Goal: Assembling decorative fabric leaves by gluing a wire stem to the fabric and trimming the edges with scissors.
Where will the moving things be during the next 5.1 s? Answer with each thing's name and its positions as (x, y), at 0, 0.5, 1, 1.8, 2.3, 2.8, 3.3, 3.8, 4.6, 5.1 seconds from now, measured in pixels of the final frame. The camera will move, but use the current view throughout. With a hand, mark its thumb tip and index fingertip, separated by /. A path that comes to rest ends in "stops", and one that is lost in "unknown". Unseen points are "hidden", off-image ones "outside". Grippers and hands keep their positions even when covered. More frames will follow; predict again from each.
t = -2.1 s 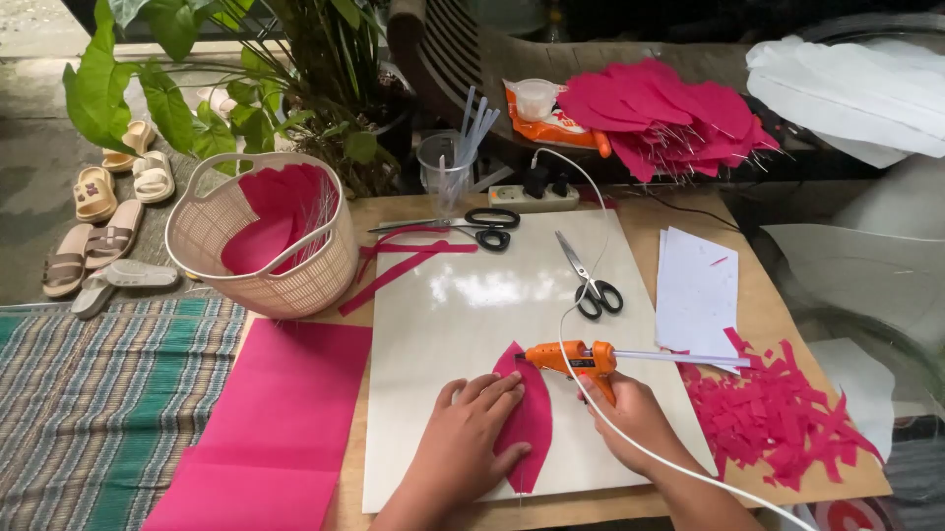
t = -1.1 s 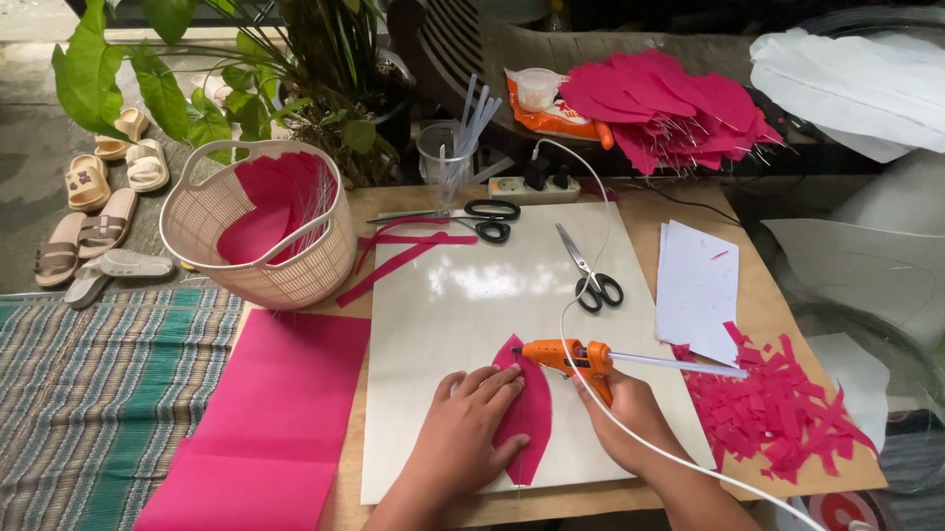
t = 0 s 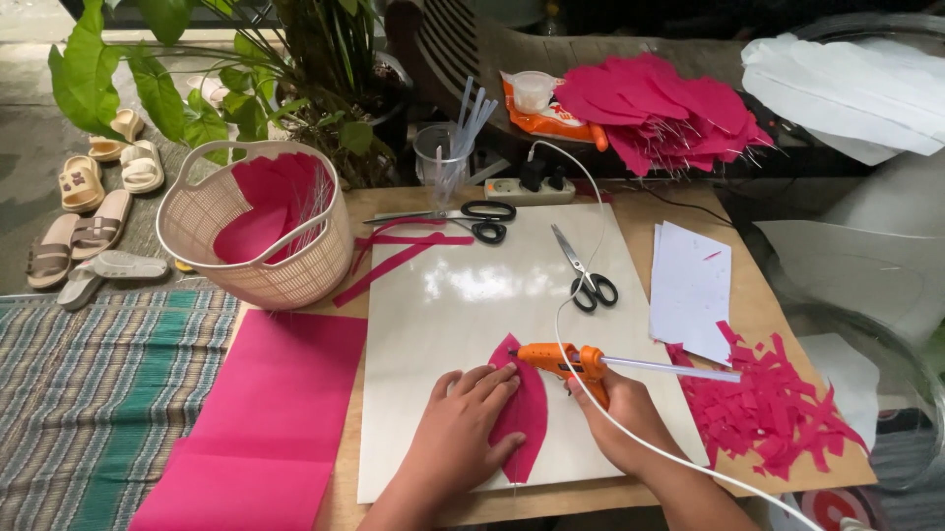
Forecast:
orange hot glue gun: (569, 361) (573, 360) (597, 386) (700, 332) (707, 338) stops
pink fabric leaf with wire stem: (518, 409) (519, 409) (519, 409) (509, 407) (485, 403) (485, 400) (485, 403) (490, 404) stops
pink fabric strip: (380, 229) (380, 229) (380, 229) (380, 229) (380, 229) (380, 229) (410, 261) (414, 283) (358, 231) (427, 337)
pink fabric strip: (421, 240) (421, 240) (421, 240) (421, 240) (421, 240) (421, 240) (427, 257) (401, 319) (449, 286) (449, 286)
left hand: (522, 435)/(513, 379) (522, 435)/(514, 379) (521, 436)/(514, 380) (514, 439)/(509, 382) (488, 435)/(481, 379) (489, 439)/(482, 381) (488, 434)/(483, 375) (487, 434)/(488, 378) stops
right hand: (578, 384)/(579, 397) (581, 388)/(582, 392) (615, 430)/(610, 388) (727, 378)/(719, 334) (489, 283)/(477, 275) (476, 253)/(477, 253) (473, 270)/(464, 261) (427, 255)/(423, 243) (440, 235)/(429, 206) outside/(571, 527)

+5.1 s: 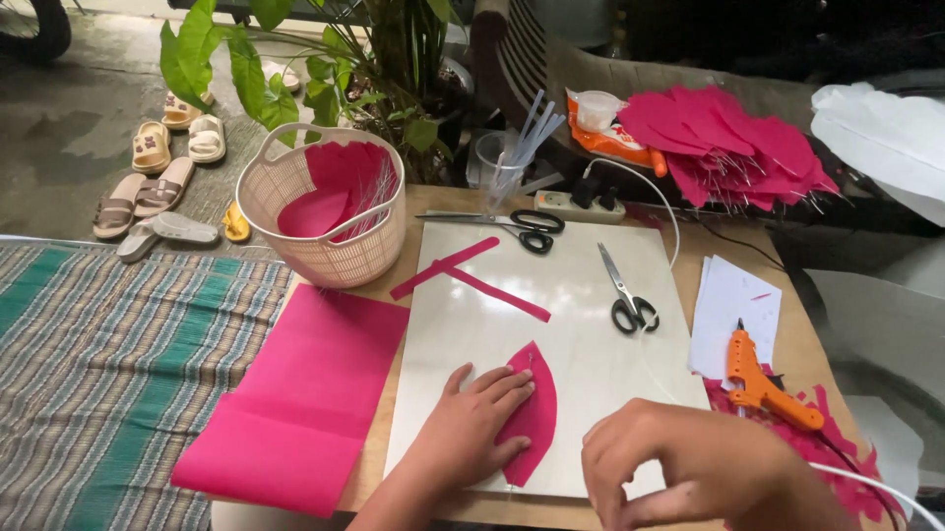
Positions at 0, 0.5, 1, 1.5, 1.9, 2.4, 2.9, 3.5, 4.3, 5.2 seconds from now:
pink fabric strip: (483, 337) (521, 425) (533, 432) (534, 429) (535, 425) (535, 421) (534, 422) (531, 424) (529, 422) (526, 417)
right hand: outside (548, 389)/(542, 390) (550, 363)/(542, 357) (543, 356)/(545, 348) (541, 359)/(549, 345) (545, 347)/(553, 330) (542, 355)/(549, 335) (540, 350)/(544, 340) (541, 348)/(541, 341) (527, 332)/(538, 336)

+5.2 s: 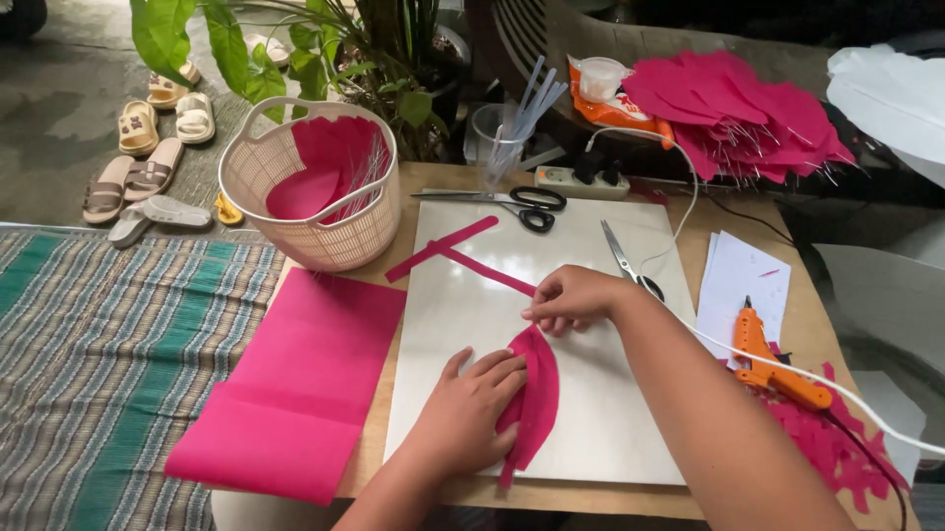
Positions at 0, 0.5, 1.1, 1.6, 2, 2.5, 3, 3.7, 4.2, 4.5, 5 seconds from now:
pink fabric leaf with wire stem: (533, 398) (542, 399) (544, 408) (552, 408) (545, 413) (556, 417) (553, 401) (553, 401) (554, 402) (557, 402) (568, 402)
pink fabric strip: (526, 404) (540, 407) (553, 417) (552, 418) (554, 425) (559, 429) (556, 410) (476, 329) (459, 331) (460, 326) (466, 327)
left hand: (514, 428)/(527, 371) (533, 431)/(526, 383) (546, 444)/(534, 390) (550, 443)/(533, 386) (542, 445)/(535, 390) (557, 455)/(537, 397) (540, 428)/(534, 387) (483, 371)/(474, 337) (501, 397)/(513, 368) (503, 397)/(514, 365) (509, 395)/(517, 360)
right hand: (526, 318)/(538, 322) (556, 347)/(556, 350) (562, 377)/(524, 346) (583, 348)/(540, 319) (556, 389)/(523, 355) (579, 378)/(558, 348) (577, 432)/(575, 402) (591, 433)/(578, 412) (592, 435)/(578, 414) (596, 439)/(583, 414) (787, 393)/(778, 343)

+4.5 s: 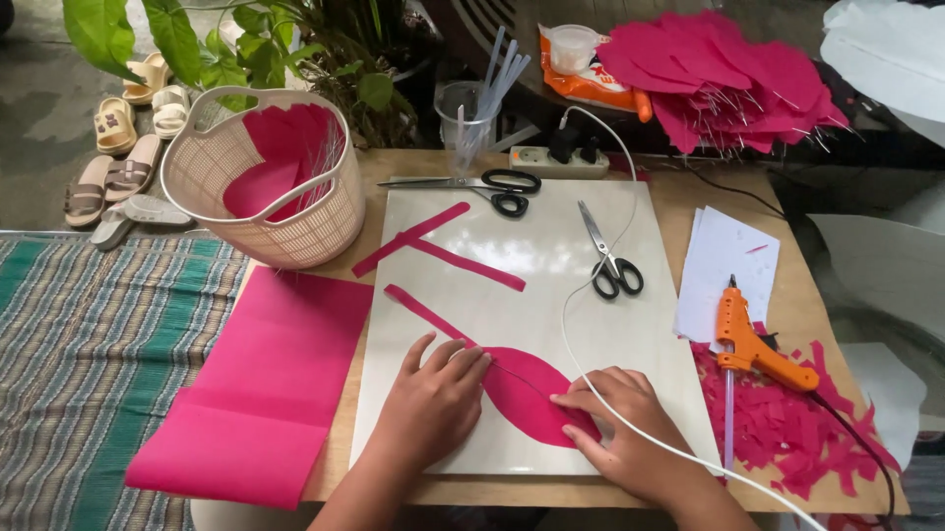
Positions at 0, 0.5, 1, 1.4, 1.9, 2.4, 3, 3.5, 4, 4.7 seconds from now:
orange hot glue gun: (740, 333) (743, 332) (759, 315) (800, 343) (658, 396) (565, 370) (561, 372) (558, 373) (561, 373) (560, 382)
left hand: (474, 389)/(485, 357) (479, 387)/(487, 351) (479, 387)/(482, 371) (482, 387)/(487, 374) (477, 388)/(480, 381) stops
right hand: (570, 431)/(558, 405) (779, 379)/(771, 325) (792, 363)/(788, 315) (803, 387)/(815, 355) (685, 417)/(661, 411) (580, 386)/(571, 415) (573, 390)/(566, 415) (572, 393)/(572, 411) (573, 393)/(573, 420) (571, 402)/(572, 402)

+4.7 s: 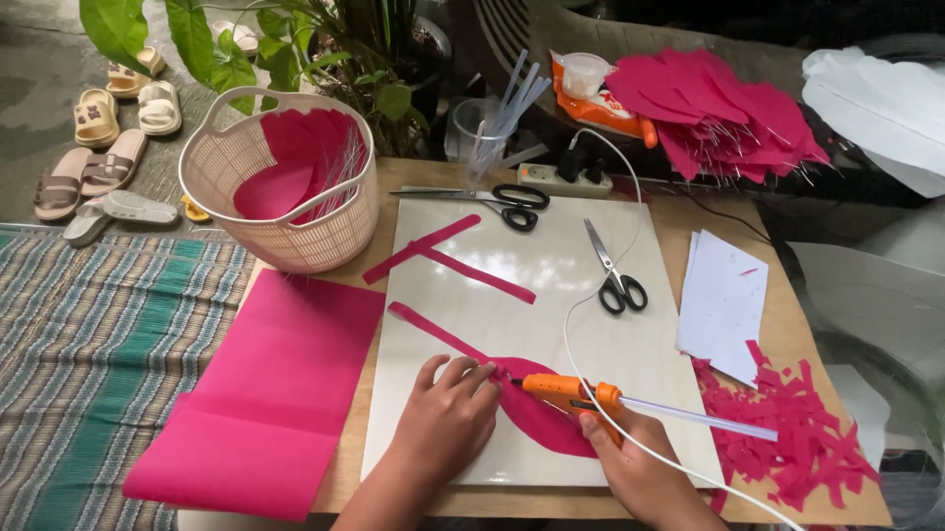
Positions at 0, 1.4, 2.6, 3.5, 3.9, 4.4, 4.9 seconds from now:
orange hot glue gun: (576, 394) (590, 399) (600, 399) (610, 403) stops
right hand: (585, 414)/(581, 414) (601, 421)/(596, 419) (609, 419)/(605, 415) (619, 425)/(613, 421) (620, 425)/(615, 424) (620, 428)/(616, 436) (622, 430)/(618, 433)

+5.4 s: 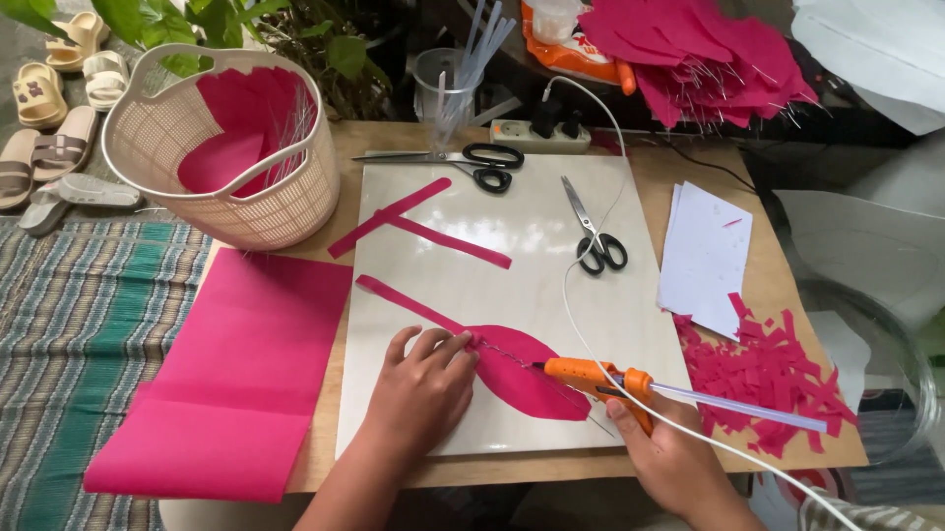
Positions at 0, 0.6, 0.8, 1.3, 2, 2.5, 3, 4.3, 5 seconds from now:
orange hot glue gun: (602, 381) (607, 388) (604, 390) (609, 385) (593, 403) (638, 420) (713, 310) (719, 315) (719, 315)
pink fabric strip: (411, 304) (411, 304) (411, 304) (410, 303) (409, 305) (408, 307) (409, 309) (440, 318) (537, 357)
left hand: (464, 372)/(468, 356) (464, 372)/(468, 357) (465, 372)/(467, 356) (465, 372)/(467, 355) (463, 373)/(467, 356) (461, 375)/(465, 358) (457, 376)/(463, 363) (477, 388)/(467, 362) (479, 386)/(468, 359)
right hand: (611, 400)/(609, 398) (616, 408)/(613, 407) (614, 411)/(611, 413) (619, 408)/(614, 405) (615, 436)/(605, 413) (687, 456)/(660, 395) (754, 347)/(750, 305) (468, 319)/(467, 321) (551, 382)/(533, 316)

